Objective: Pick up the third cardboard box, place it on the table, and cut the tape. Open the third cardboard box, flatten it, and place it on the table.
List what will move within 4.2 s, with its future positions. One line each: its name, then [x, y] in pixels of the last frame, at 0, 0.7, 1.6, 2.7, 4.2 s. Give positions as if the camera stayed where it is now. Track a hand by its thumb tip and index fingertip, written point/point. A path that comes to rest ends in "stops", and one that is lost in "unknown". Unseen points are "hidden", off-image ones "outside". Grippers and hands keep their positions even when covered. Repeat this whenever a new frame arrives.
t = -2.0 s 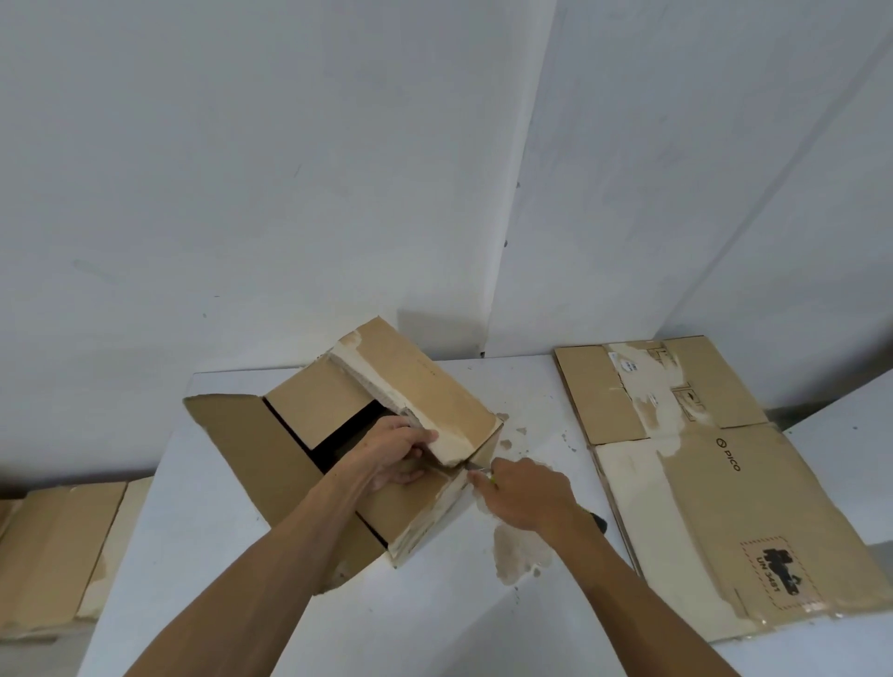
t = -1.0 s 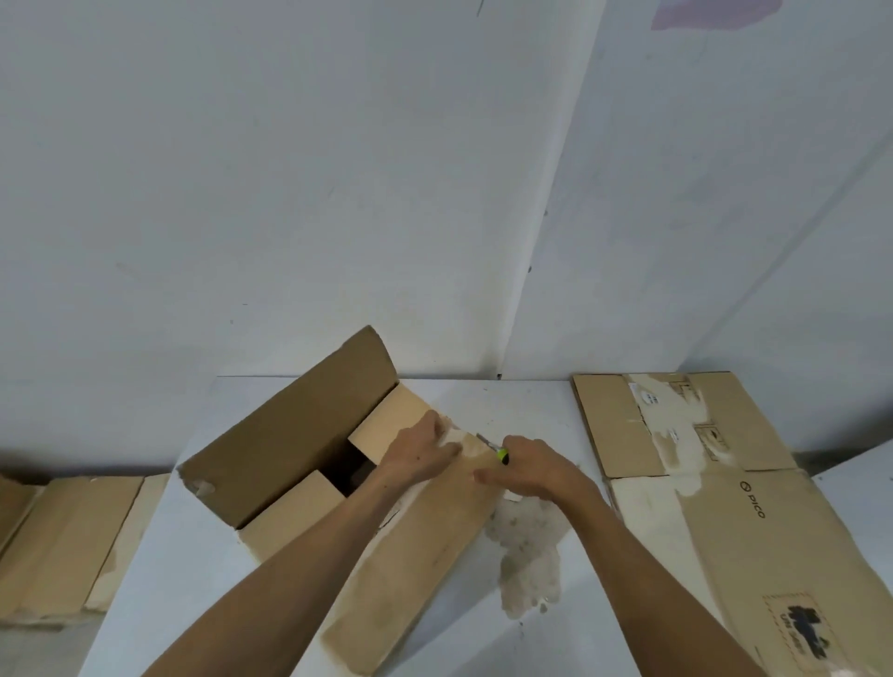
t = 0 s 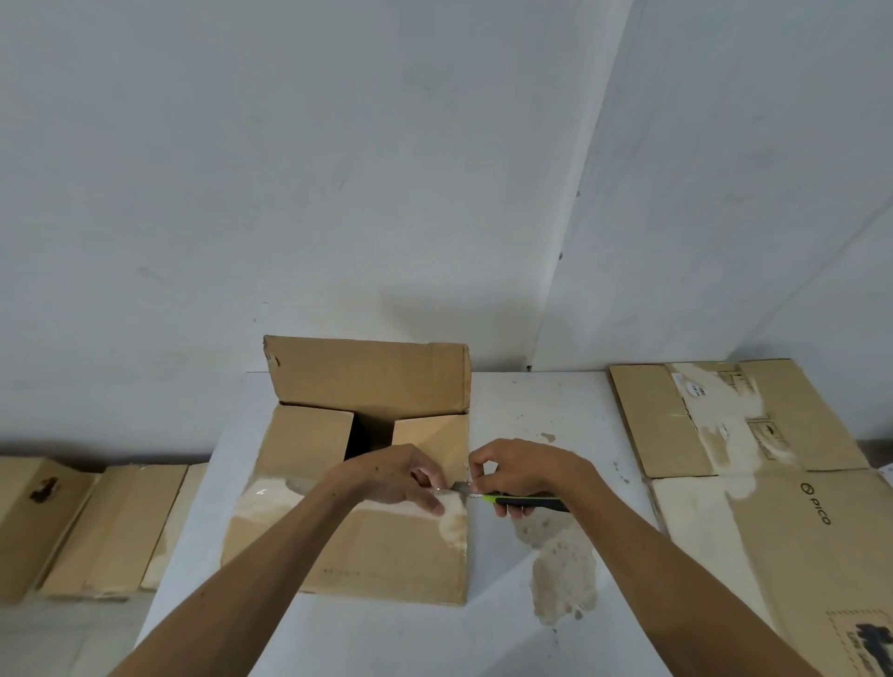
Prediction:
PICO cardboard box with two white labels: [360, 482] [360, 455] [330, 469] [335, 505] [407, 466]
green and black utility knife: [516, 500] [549, 524] [523, 584] [505, 606] [505, 606]
left hand: [446, 510]/[445, 499] [443, 455]/[434, 451] [423, 490]/[416, 476] [392, 558]/[339, 525] [357, 427]/[374, 447]
right hand: [474, 484]/[485, 489] [495, 488]/[501, 501] [503, 476]/[509, 494] [388, 469]/[430, 426] [361, 392]/[363, 390]

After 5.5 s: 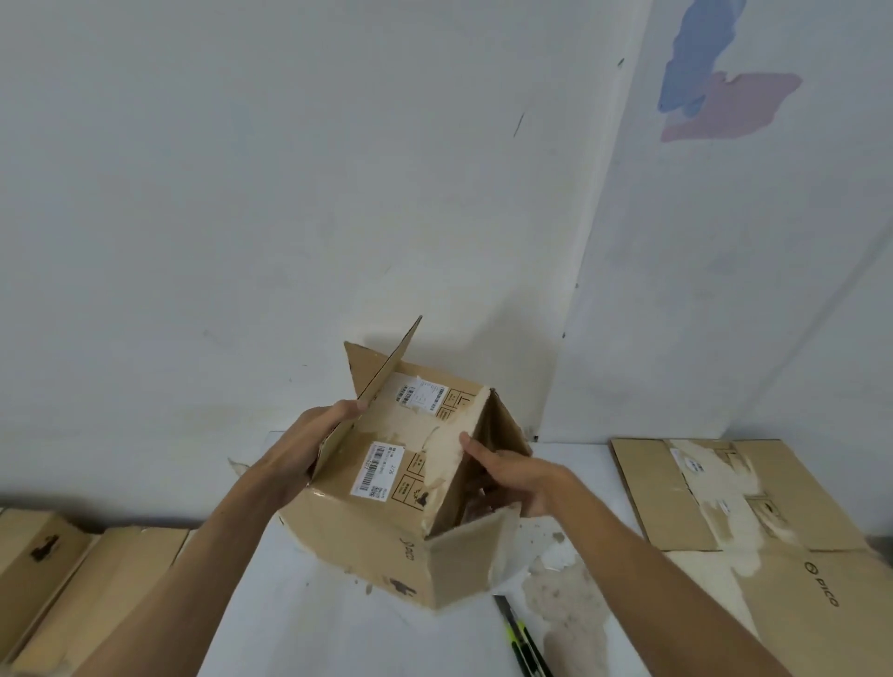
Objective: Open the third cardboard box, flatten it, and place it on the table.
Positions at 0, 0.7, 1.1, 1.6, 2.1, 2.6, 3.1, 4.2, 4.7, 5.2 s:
PICO cardboard box with two white labels: [405, 482] [375, 471] [385, 462] [382, 470] [372, 467] [367, 464] [385, 416] [767, 376] outside [822, 588]
left hand: [373, 402]/[385, 418] [491, 527]/[447, 407] [395, 465]/[395, 453] [390, 477]/[405, 454] [442, 563]/[412, 459] [423, 484]/[416, 502] [458, 489]/[444, 504] [550, 370]/[562, 353] [743, 448]/[722, 483] [671, 523]/[665, 530]
right hand: [450, 439]/[466, 469] [485, 407]/[477, 403] [458, 508]/[444, 518] [481, 468]/[467, 480] [408, 381]/[441, 366] [403, 378]/[437, 374] [429, 292]/[446, 292] outside outside [865, 585]/outside

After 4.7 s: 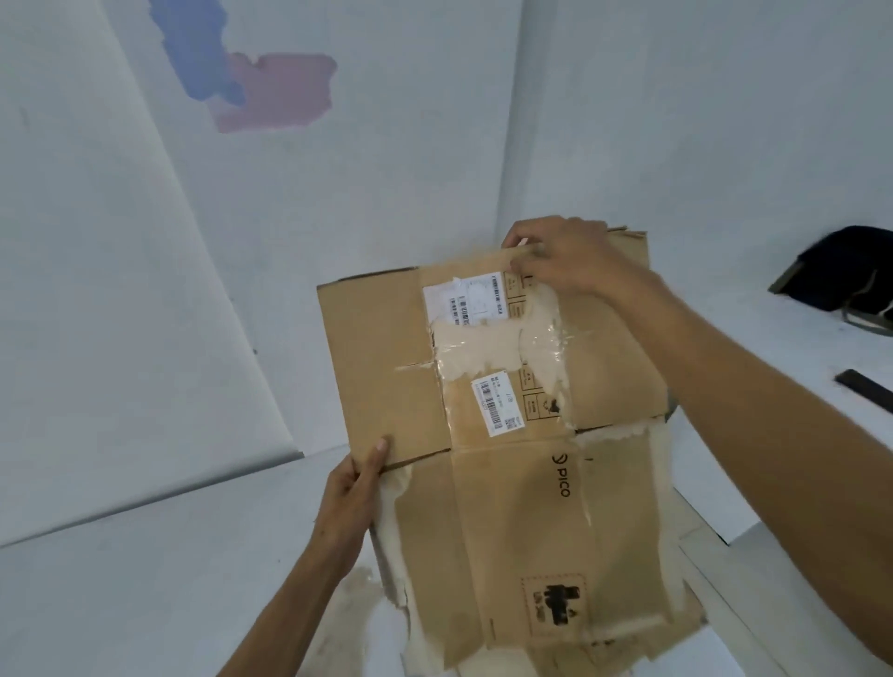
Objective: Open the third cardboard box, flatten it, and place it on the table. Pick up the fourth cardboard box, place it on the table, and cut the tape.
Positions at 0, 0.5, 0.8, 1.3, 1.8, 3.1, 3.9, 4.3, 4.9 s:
PICO cardboard box with two white labels: [509, 447] [508, 533] [506, 536] [521, 533] [519, 532] [532, 508] stops
left hand: [385, 437]/[395, 470] [410, 507]/[412, 512] [423, 515]/[410, 503] [444, 503]/[426, 498] [444, 517]/[411, 536] [284, 637]/outside outside outside outside
right hand: [512, 259]/[503, 251] [561, 499]/[589, 461] [572, 521]/[606, 499] [588, 509]/[622, 494] [586, 507]/[614, 494] [425, 562]/[434, 529] outside outside outside

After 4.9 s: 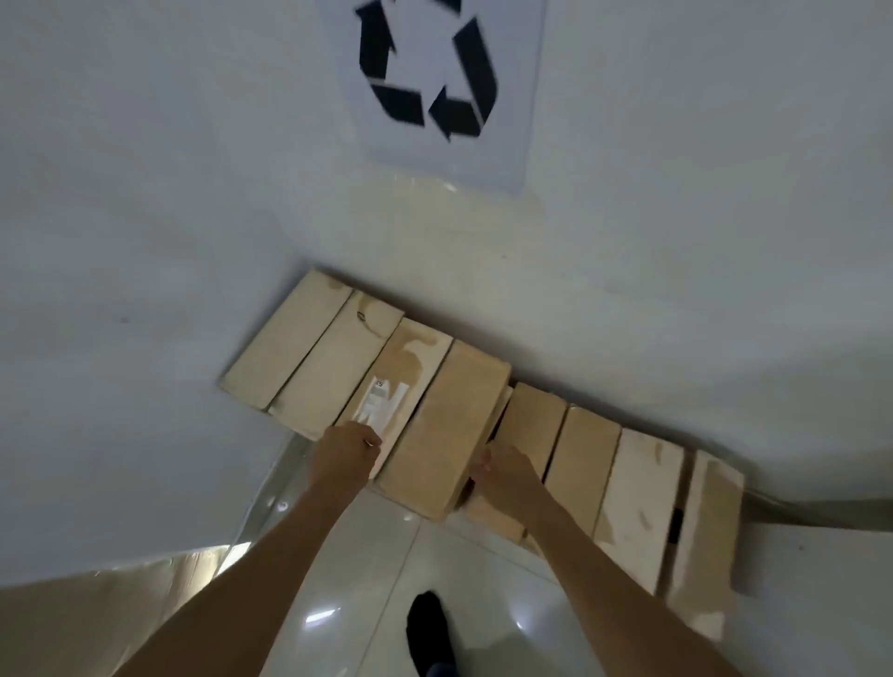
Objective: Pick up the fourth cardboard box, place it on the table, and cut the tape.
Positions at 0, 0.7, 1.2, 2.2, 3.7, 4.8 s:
taped cardboard box with torn barcode label: [421, 416] [437, 435] [448, 453] outside outside outside
left hand: [373, 450]/[377, 449] [381, 411]/[356, 411] [394, 409]/[380, 427] unknown
right hand: [478, 463]/[483, 475] [446, 444]/[483, 433] [505, 443]/[511, 443] unknown

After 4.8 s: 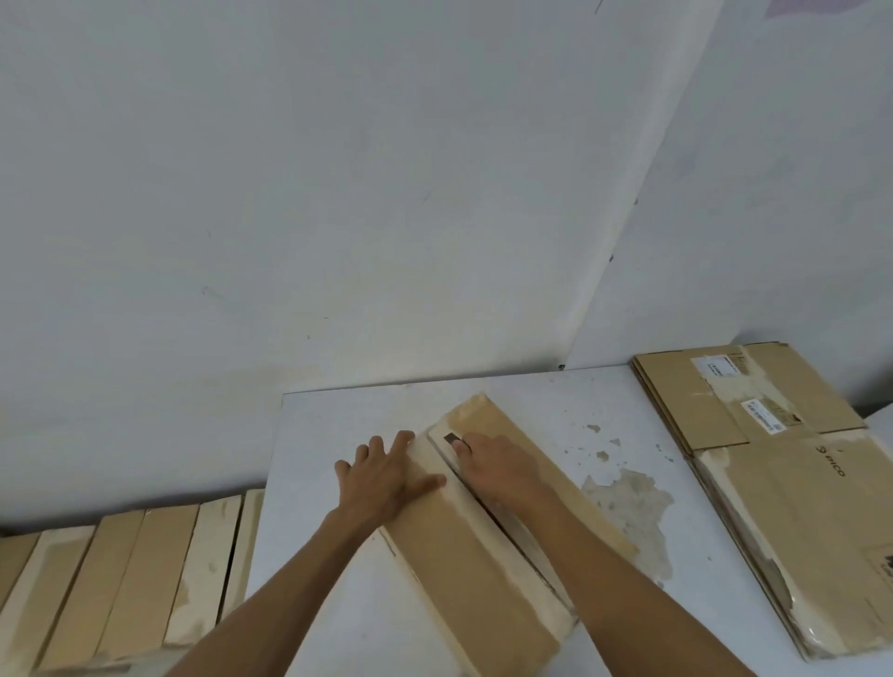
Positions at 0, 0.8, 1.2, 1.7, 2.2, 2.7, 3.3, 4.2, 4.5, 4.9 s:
green and black utility knife: [481, 461] [469, 456] [472, 463] [520, 492] [592, 554] [610, 572] [646, 624] [670, 615] [665, 605] [695, 600]
taped cardboard box with torn barcode label: [495, 537] [489, 538] [488, 538] [486, 537] [491, 535] [503, 543] [514, 543] [518, 524] stops
left hand: [443, 474]/[408, 437] [429, 462]/[408, 437] [424, 457]/[408, 435] [424, 457]/[406, 438] [425, 457]/[398, 423] [578, 663]/[521, 540] [558, 672]/[537, 557] [556, 626]/[548, 540] stops
right hand: [459, 435]/[466, 456] [440, 429]/[451, 451] [448, 441]/[462, 464] [472, 473]/[491, 496] [524, 533]/[552, 559] [538, 552]/[554, 568] [592, 600]/[626, 623] [595, 611]/[599, 594] [584, 610]/[602, 606] [602, 578]/[606, 559]

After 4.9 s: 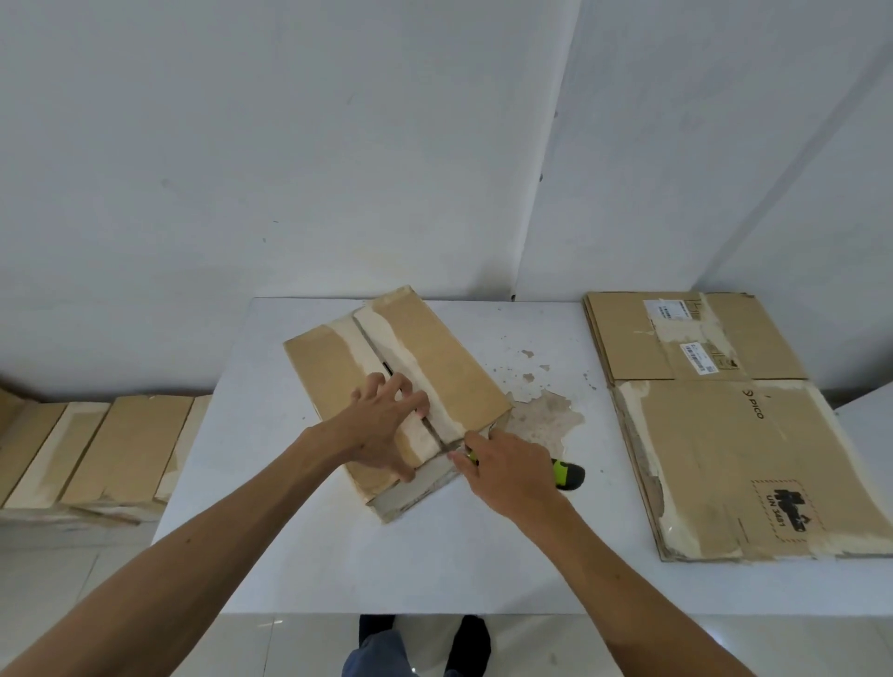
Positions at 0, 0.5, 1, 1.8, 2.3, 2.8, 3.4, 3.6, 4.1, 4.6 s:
green and black utility knife: [523, 466] [488, 407] [459, 409] [450, 338] [441, 324] [434, 312] [428, 345] [418, 324] [418, 391] [459, 424]
taped cardboard box with torn barcode label: [398, 398] [381, 423] [376, 427] [336, 425] [329, 414] [334, 398] [315, 399] [316, 393] [349, 352] [364, 344]
left hand: [412, 479]/[423, 418] [411, 443]/[389, 449] [374, 377]/[320, 343] [371, 372]/[348, 307] [365, 366]/[349, 300] [350, 302]/[345, 286] [318, 379]/[306, 383] [350, 411]/[322, 423] [386, 351]/[372, 366] [403, 357]/[400, 359]
right hand: [454, 445]/[472, 438] [453, 395]/[483, 410] [409, 408]/[427, 385] [393, 348]/[415, 331] [386, 340]/[404, 335] [401, 309]/[437, 321] [396, 362]/[441, 343] [396, 345]/[433, 317] [383, 378]/[423, 404] [405, 390]/[437, 402]

